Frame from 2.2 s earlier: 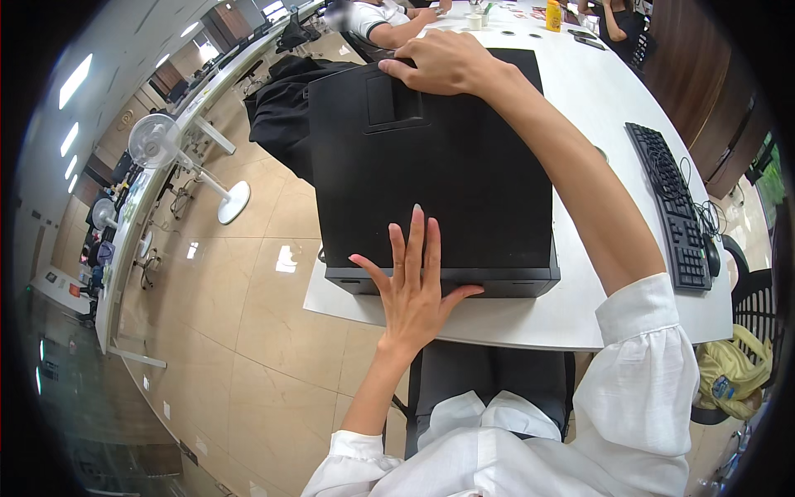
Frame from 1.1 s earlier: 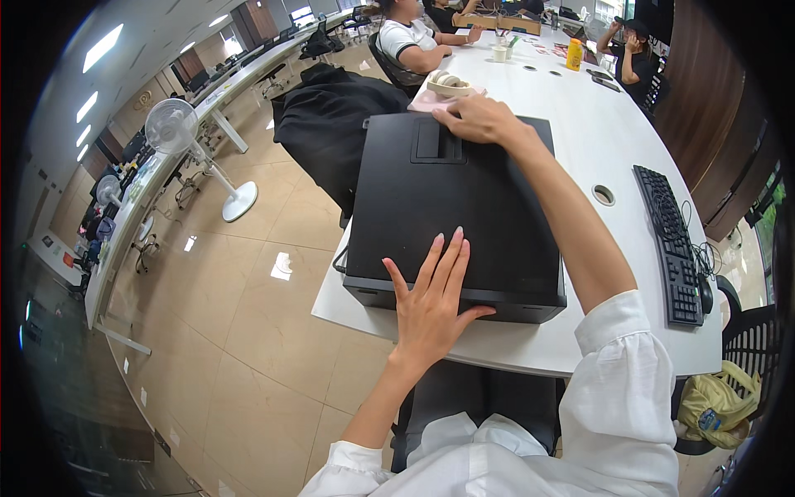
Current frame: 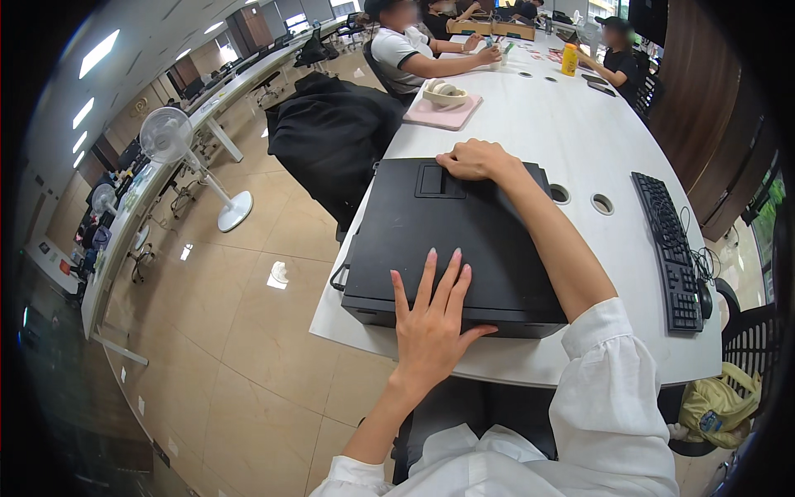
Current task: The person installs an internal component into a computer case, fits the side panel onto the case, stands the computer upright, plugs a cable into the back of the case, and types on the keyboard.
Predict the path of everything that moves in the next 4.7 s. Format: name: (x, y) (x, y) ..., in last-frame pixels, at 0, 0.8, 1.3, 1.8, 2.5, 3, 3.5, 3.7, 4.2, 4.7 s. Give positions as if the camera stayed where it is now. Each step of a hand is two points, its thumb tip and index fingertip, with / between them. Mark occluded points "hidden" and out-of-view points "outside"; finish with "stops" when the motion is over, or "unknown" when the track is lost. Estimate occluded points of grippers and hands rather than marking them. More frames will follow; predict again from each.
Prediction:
black computer case: (452, 245) (458, 248) (458, 251) (459, 250) (453, 247) (458, 248) (457, 246) (454, 245) (463, 238) (489, 196)
left hand: (492, 330)/(464, 272) (487, 332)/(460, 249) (484, 334)/(458, 252) (478, 334)/(455, 248) (437, 306)/(390, 229) (326, 241)/(334, 243) (383, 186)/(389, 203) (384, 181)/(388, 199) (392, 172)/(389, 192) (389, 154)/(363, 138)
right hand: (440, 159)/(452, 163) (440, 166)/(441, 142) (442, 166)/(437, 145) (451, 165)/(459, 174) (397, 172)/(435, 166) (515, 148)/(524, 148) (529, 171)/(516, 187) (528, 171)/(513, 188) (543, 153)/(530, 169) (570, 128)/(583, 110)

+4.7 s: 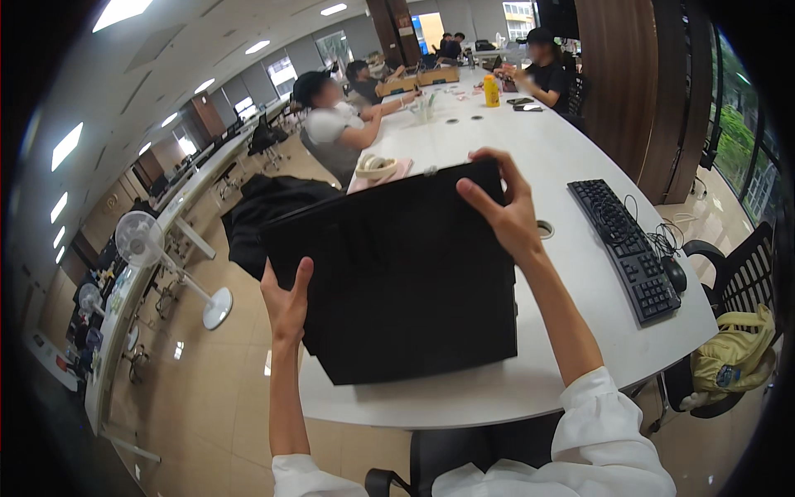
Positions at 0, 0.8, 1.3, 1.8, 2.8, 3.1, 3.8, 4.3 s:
black computer case: (400, 273) (419, 260) (413, 260) (391, 247) (393, 253) (391, 251) (388, 255) (380, 254)
black keyboard: (625, 247) (625, 247) (625, 247) (625, 247) (625, 247) (625, 247) (623, 249) (586, 274)
left hand: (315, 255)/(297, 242) (322, 293)/(275, 276) (333, 296)/(294, 274) (379, 286)/(290, 272) (432, 342)/(340, 316) (418, 366)/(363, 338) (411, 363)/(366, 337) (463, 391)/(459, 392)
right hand: (460, 186)/(474, 160) (497, 210)/(508, 161) (501, 207)/(515, 146) (457, 155)/(454, 152) (492, 235)/(485, 218) (666, 248)/(664, 239) (611, 280)/(626, 246) (625, 329)/(614, 281)

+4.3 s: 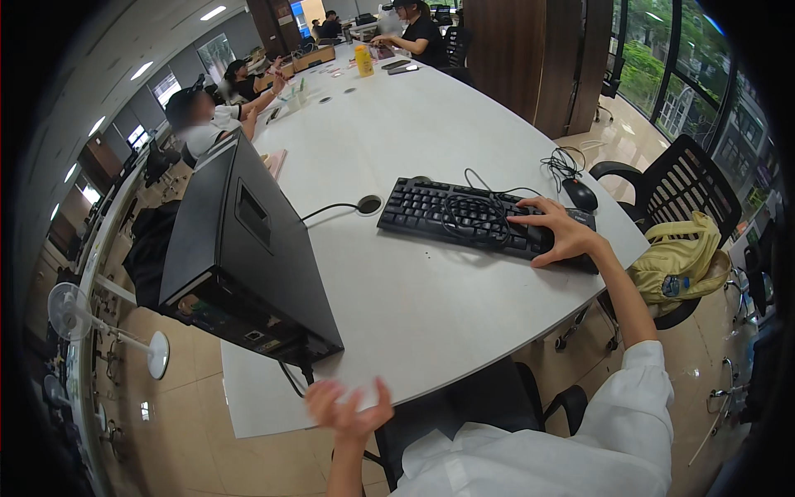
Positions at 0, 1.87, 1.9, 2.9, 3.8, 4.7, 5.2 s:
black keyboard: (482, 221) (470, 233) stops
black keyboard USB cable: (475, 219) (446, 251) (442, 256) (441, 303) (433, 309) (393, 355) (398, 349)
left hand: (372, 374)/(357, 380) (419, 274)/(416, 272) (417, 274)/(415, 272) (410, 268)/(409, 264) (421, 291)/(412, 281) (430, 281)/(412, 257) (361, 367)/(348, 344)
right hand: (539, 267)/(515, 221) (474, 255)/(476, 249) (471, 259)/(472, 253) (443, 260)/(443, 246) (405, 296)/(399, 283) (369, 347)/(366, 339) (393, 319)/(389, 304)

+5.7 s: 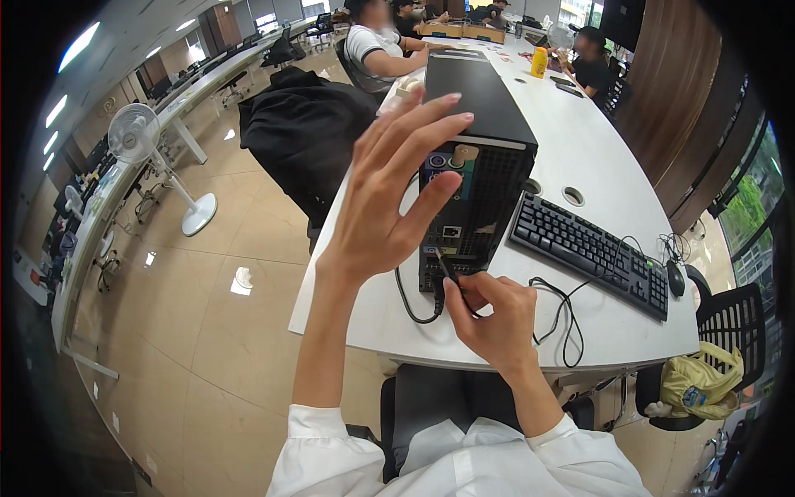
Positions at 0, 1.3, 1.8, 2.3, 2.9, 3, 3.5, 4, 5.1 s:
black wired mouse: (674, 278) (674, 278) (674, 278) (674, 278) (674, 278) (674, 278) (674, 278) (667, 268) (666, 305)
black keyboard USB cable: (559, 321) (547, 321) (542, 322) (547, 326) (537, 325) (541, 326) (532, 325) stops
left hand: (452, 172)/(461, 119) (428, 164)/(457, 130) (438, 158)/(459, 132) (428, 152)/(454, 128) (432, 155)/(450, 124) (436, 153)/(450, 122) (386, 159)/(411, 117) (382, 157)/(405, 117) (363, 157)/(384, 116)
right hand: (453, 286)/(462, 291) (425, 273)/(439, 287) (421, 267)/(434, 280) (421, 261)/(439, 278) (417, 280)/(433, 296) (418, 279)/(438, 291) (654, 296)/(652, 292) (663, 264)/(681, 255) (673, 276)/(672, 271)

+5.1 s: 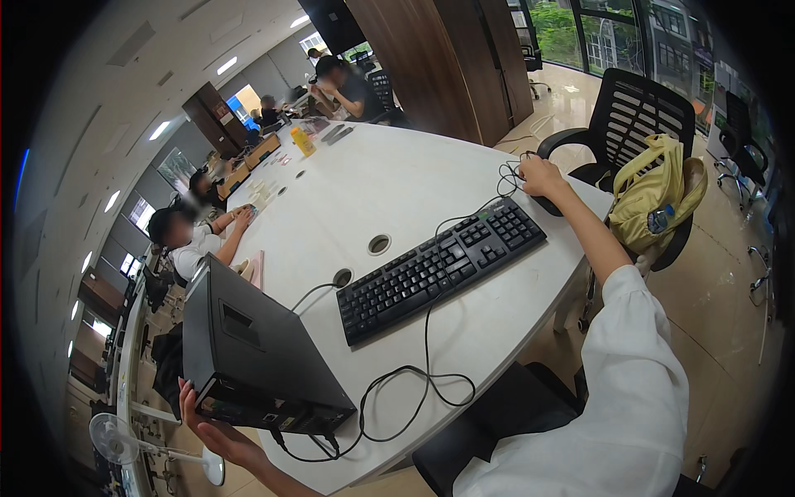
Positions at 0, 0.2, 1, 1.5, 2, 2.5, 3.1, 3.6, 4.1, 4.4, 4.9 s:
thin black mouse cable: (512, 174) (514, 173) (529, 152) (509, 176) (516, 197) (516, 197) (533, 268) (507, 260) (512, 279) (512, 306) (501, 296)
right hand: (528, 180)/(524, 176) (530, 181)/(528, 176) (538, 100)/(528, 99) (512, 136)/(507, 137) (544, 207)/(534, 174) (553, 279)/(562, 273) (541, 295)/(541, 291) (488, 291)/(485, 256) (464, 315)/(452, 291) (452, 331)/(438, 314) (462, 318)/(451, 301)

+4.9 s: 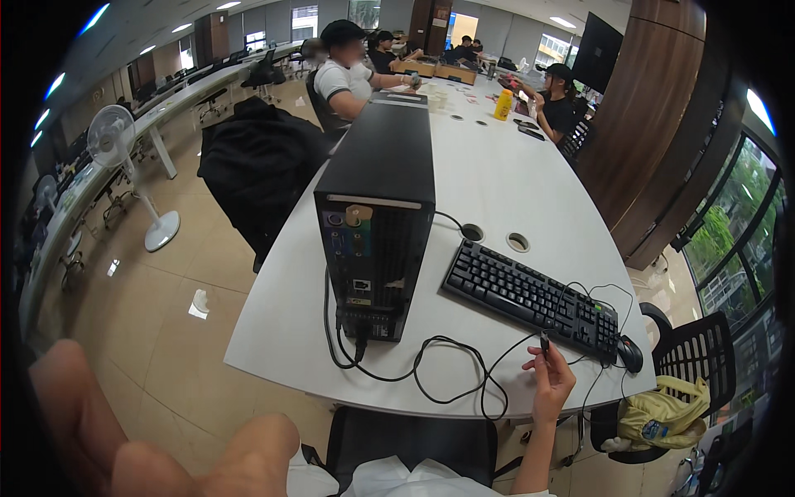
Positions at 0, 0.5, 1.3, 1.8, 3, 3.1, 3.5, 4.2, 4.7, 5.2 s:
black computer case: (379, 217) (379, 217) (379, 217) (394, 224) (394, 216) (397, 215) (393, 214) (389, 212) (383, 207) (384, 202)
thin black mouse cable: (571, 370) (569, 374) (572, 370) (513, 380) (506, 380) (508, 379) (516, 374) (522, 367) (539, 374) (547, 366)
right hand: (538, 357)/(542, 340) (536, 358)/(541, 339) (522, 332)/(524, 314) (374, 320)/(384, 327) (361, 321)/(370, 333) (360, 320)/(369, 331) (357, 309)/(364, 326) (356, 300)/(350, 321) (346, 308)/(339, 336) (344, 316)/(335, 341)

